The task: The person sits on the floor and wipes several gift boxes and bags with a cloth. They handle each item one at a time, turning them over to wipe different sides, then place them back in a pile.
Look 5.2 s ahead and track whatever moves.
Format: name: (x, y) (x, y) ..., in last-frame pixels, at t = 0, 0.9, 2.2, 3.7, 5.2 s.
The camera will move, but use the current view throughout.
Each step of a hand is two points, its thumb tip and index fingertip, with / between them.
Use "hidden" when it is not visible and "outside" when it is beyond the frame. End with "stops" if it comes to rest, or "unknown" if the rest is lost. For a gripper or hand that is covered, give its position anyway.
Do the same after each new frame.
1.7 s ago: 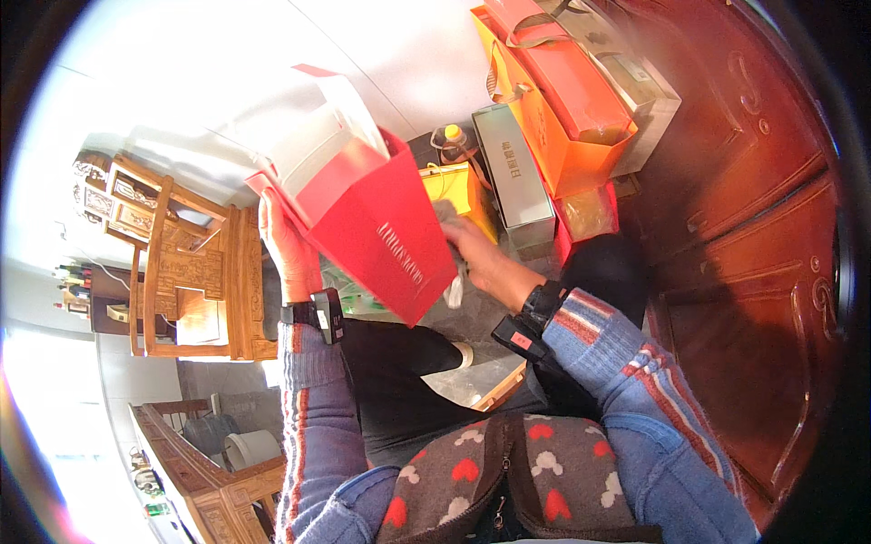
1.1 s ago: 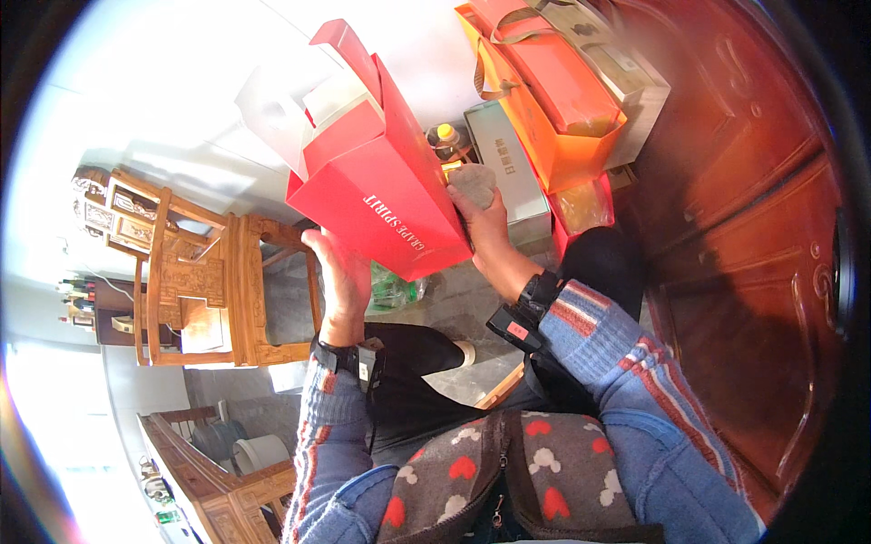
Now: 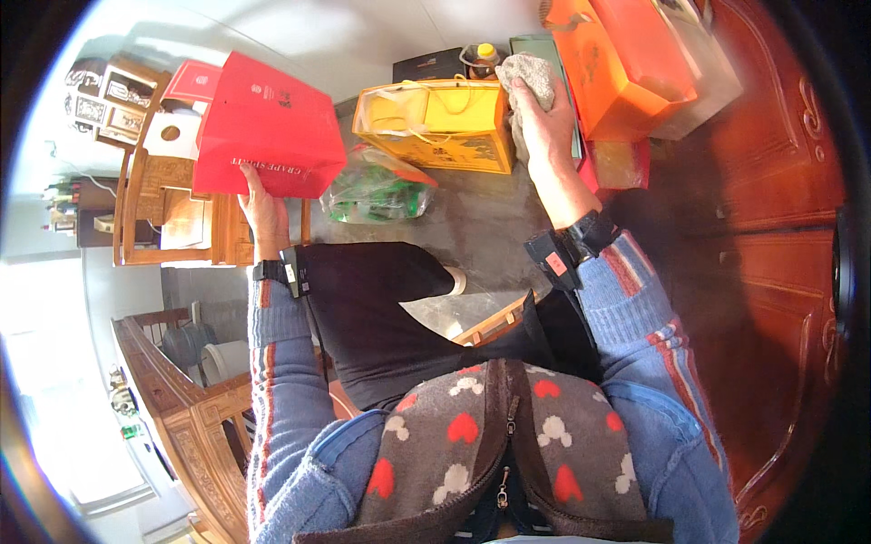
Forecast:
red cardboard wine gift box: (265, 132) (443, 217) (435, 181) (506, 192) (506, 192)
grey-beige wiping cloth: (527, 84) (464, 163) (459, 152) hidden (599, 46)
orange gift bag with box inside: (619, 68) (619, 68) (619, 68) (643, 40) (588, 25)
left hand: (243, 164)/(243, 153) (377, 215)/(417, 215) (424, 187)/(437, 189) (686, 74)/outside (543, 27)/outside
right hand: (512, 79)/(525, 68) (447, 166)/(446, 148) (439, 170)/(442, 152) (523, 112)/(525, 92) (597, 70)/(616, 36)

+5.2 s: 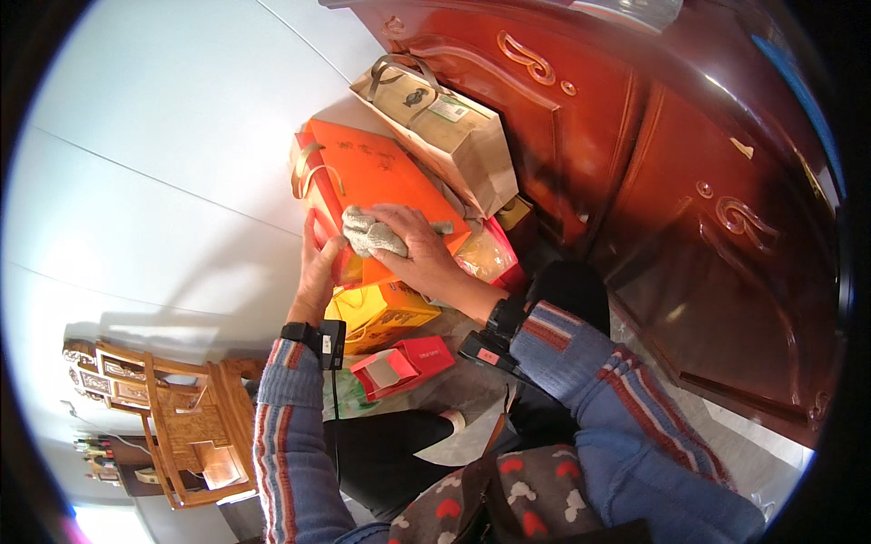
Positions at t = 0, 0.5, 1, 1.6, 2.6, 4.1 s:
grey-beige wiping cloth: (370, 231) (372, 226) (387, 212) (357, 244) (397, 217) (403, 285)
orange gift bag with box inside: (374, 194) (371, 207) (366, 208) (375, 250) (377, 319) (322, 297)
left hand: (341, 237)/(317, 212) (338, 240)/(319, 223) (360, 230)/(316, 219) (334, 291)/(306, 250) (323, 398)/(295, 336) (273, 364)/(265, 299)
right hand: (384, 248)/(374, 210) (372, 238)/(374, 210) (390, 227)/(396, 200) (364, 259)/(358, 224) (395, 232)/(398, 205) (385, 268)/(385, 268)

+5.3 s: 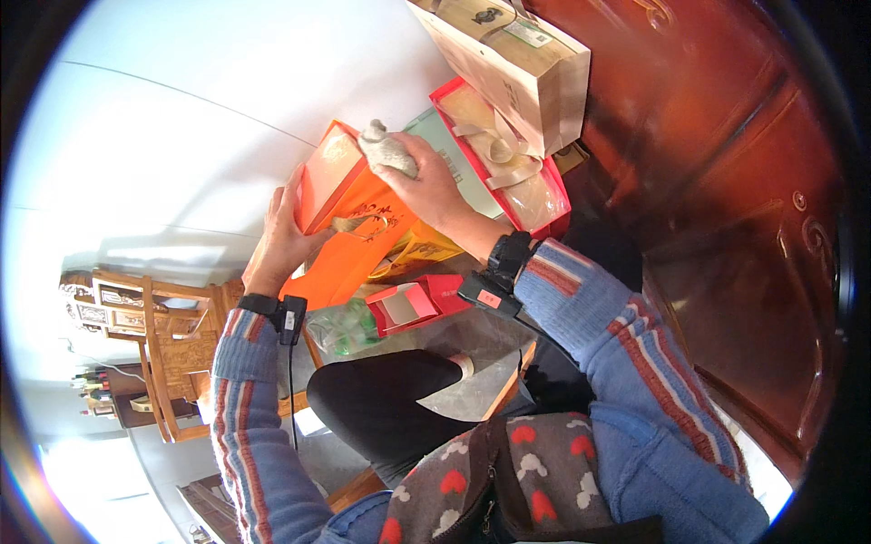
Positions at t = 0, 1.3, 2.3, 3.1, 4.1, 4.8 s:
grey-beige wiping cloth: (385, 150) (426, 166) (338, 180) (347, 185) (356, 162) (421, 101)
orange gift bag with box inside: (343, 218) (354, 225) (338, 254) (375, 224) (379, 217) (368, 216)
left hand: (329, 231)/(301, 165) (330, 262)/(317, 187) (293, 305)/(263, 243) (308, 272)/(271, 201) (313, 269)/(269, 202) (290, 275)/(262, 230)
right hand: (382, 166)/(387, 140) (413, 170)/(428, 163) (361, 199)/(331, 169) (357, 211)/(331, 185) (365, 178)/(344, 152) (417, 100)/(425, 91)

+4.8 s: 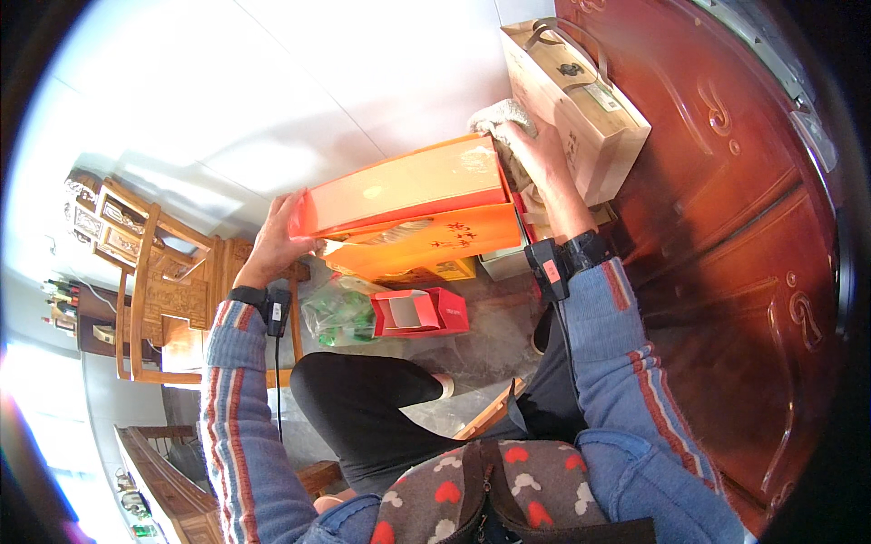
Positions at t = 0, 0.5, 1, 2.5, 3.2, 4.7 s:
grey-beige wiping cloth: (501, 122) (473, 164) (451, 204) (390, 259) (377, 241) (383, 204)
orange gift bag with box inside: (411, 211) (398, 221) (389, 244) (363, 276) (354, 271) (355, 267)
left hand: (317, 242)/(304, 189) (304, 217)/(283, 191) (303, 212)/(281, 199) (348, 232)/(311, 196) (336, 239)/(309, 200) (339, 240)/(306, 200)
right hand: (501, 120)/(505, 115) (471, 146)/(468, 153) (441, 179)/(430, 188) (386, 271)/(383, 253) (373, 251)/(375, 231) (378, 216)/(387, 200)

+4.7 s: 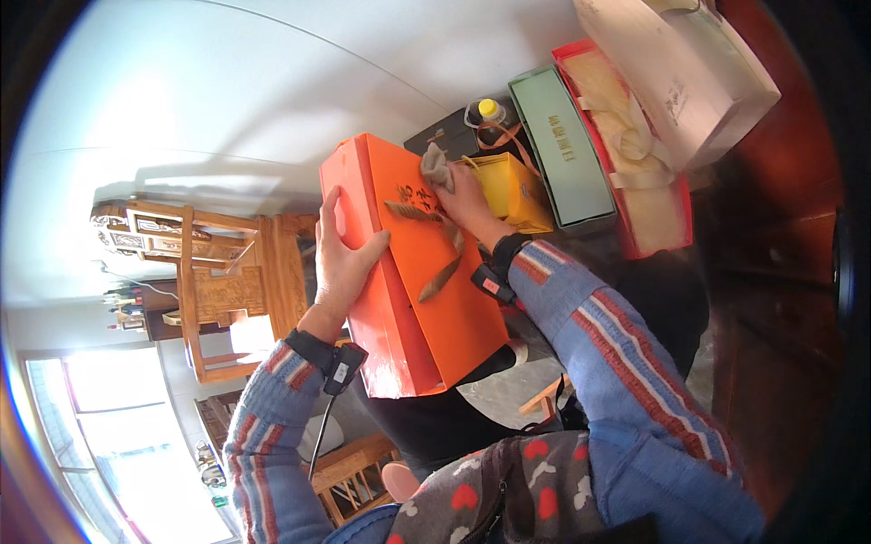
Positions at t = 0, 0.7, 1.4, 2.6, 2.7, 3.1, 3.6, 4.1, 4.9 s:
grey-beige wiping cloth: (437, 169) (470, 256) (446, 344) (461, 310) (459, 310) (458, 305) (468, 304) (475, 286) (478, 277)
orange gift bag with box inside: (406, 265) (404, 279) (396, 274) (415, 274) (413, 275) (411, 273) (405, 270) (410, 284) (411, 280)
left hand: (383, 236)/(337, 190) (385, 231)/(338, 188) (385, 228)/(336, 181) (420, 225)/(356, 168) (418, 226)/(357, 169) (411, 225)/(355, 171) (384, 222)/(340, 179) (384, 218)/(340, 186) (371, 263)/(400, 206)
right hand: (433, 184)/(442, 162) (468, 275)/(475, 248) (448, 366)/(446, 337) (466, 335)/(467, 298) (465, 336)/(466, 299) (463, 334)/(468, 295) (465, 326)/(473, 292) (475, 309)/(482, 276) (473, 299)/(483, 264)

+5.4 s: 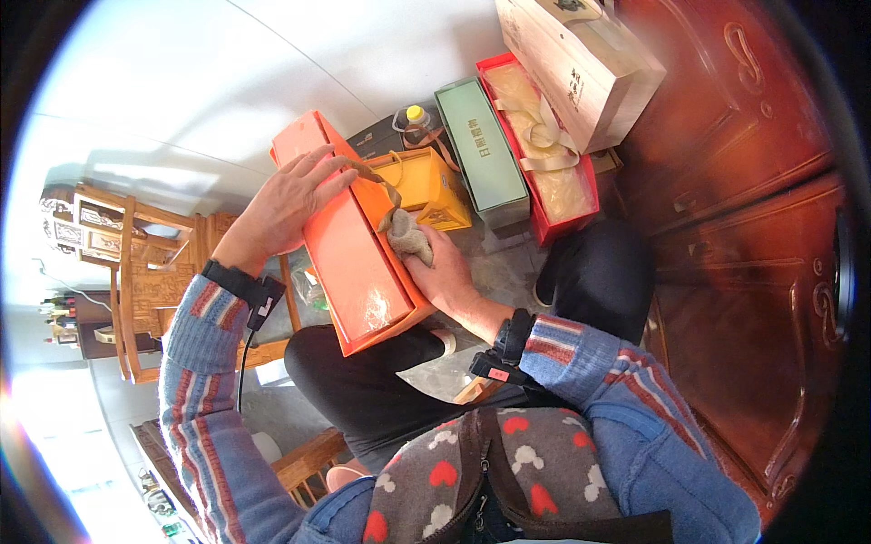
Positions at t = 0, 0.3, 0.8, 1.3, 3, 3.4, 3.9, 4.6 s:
grey-beige wiping cloth: (408, 238) (404, 233) (454, 199) (471, 179) (450, 199) (462, 190) (464, 231) (483, 197)
orange gift bag with box inside: (354, 234) (348, 244) (352, 241) (346, 160) (387, 95) (383, 88) stops
beige gift bag with brown handles: (578, 65) (578, 65) (578, 65) (578, 65) (578, 65) (578, 65) (578, 65) (536, 53)
left hand: (321, 208)/(350, 171) (313, 222)/(329, 190) (296, 235)/(301, 186) (288, 188)/(278, 131) (354, 89)/(344, 51) (455, 167)/(460, 120) (577, 55)/(545, 57) (512, 24)/(510, 45)
right hand: (407, 258)/(413, 229) (403, 254)/(412, 225) (438, 213)/(446, 195) (457, 187)/(463, 172) (435, 210)/(440, 195) (454, 194)/(460, 177) (468, 195)/(473, 192) (481, 182)/(483, 175)

